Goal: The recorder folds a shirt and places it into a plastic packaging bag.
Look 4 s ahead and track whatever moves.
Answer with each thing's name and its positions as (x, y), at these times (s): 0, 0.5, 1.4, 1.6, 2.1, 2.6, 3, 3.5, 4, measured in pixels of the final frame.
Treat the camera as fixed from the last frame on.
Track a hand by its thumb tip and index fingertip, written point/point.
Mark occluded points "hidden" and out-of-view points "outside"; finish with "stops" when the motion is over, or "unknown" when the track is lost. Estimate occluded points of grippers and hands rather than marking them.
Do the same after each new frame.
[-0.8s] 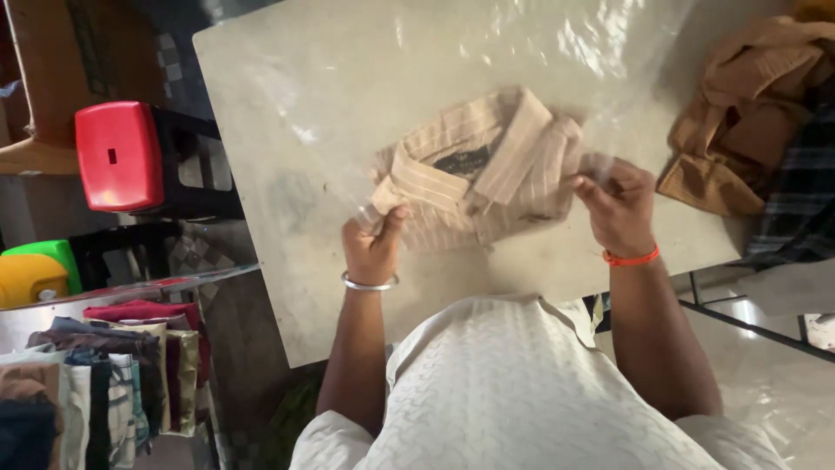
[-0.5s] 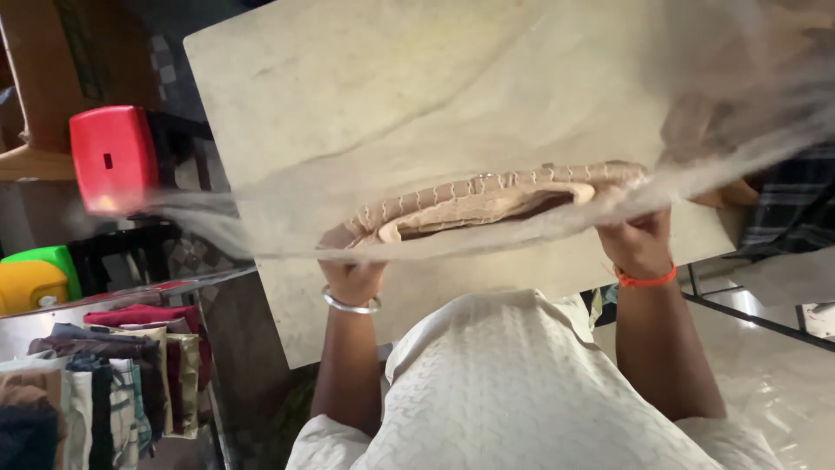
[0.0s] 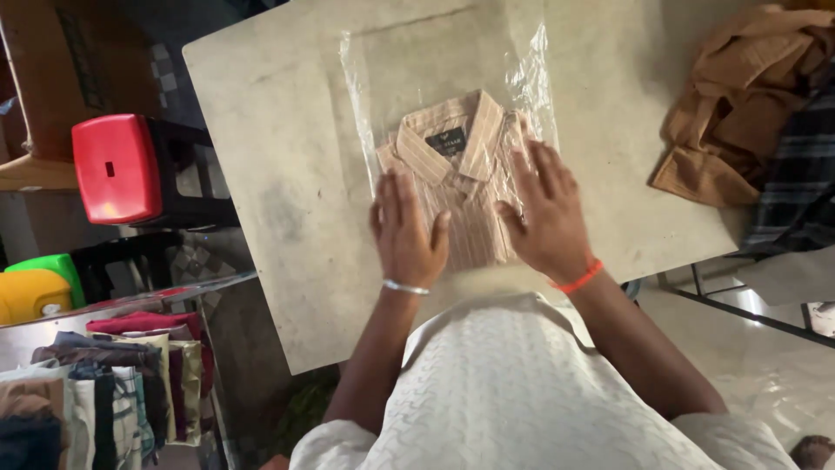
beige striped shirt in clear plastic bag: (463, 189) (466, 174) (550, 204) (583, 225) (625, 335) (632, 313) (638, 307) (630, 300) (630, 300)
left hand: (438, 207)/(384, 172) (450, 191)/(414, 150) (479, 234)/(461, 196) (478, 243)/(477, 221) (420, 223)/(424, 217) (401, 226)/(404, 218) (404, 225)/(407, 219) (409, 218)/(410, 211) (402, 220)/(405, 214)
right hand: (506, 194)/(531, 139) (486, 187)/(501, 135) (585, 239)/(556, 261) (628, 277)/(619, 281) (633, 361)/(632, 363) (662, 331)/(661, 334) (662, 322)/(666, 332) (579, 291)/(577, 294) (534, 328)/(520, 319)

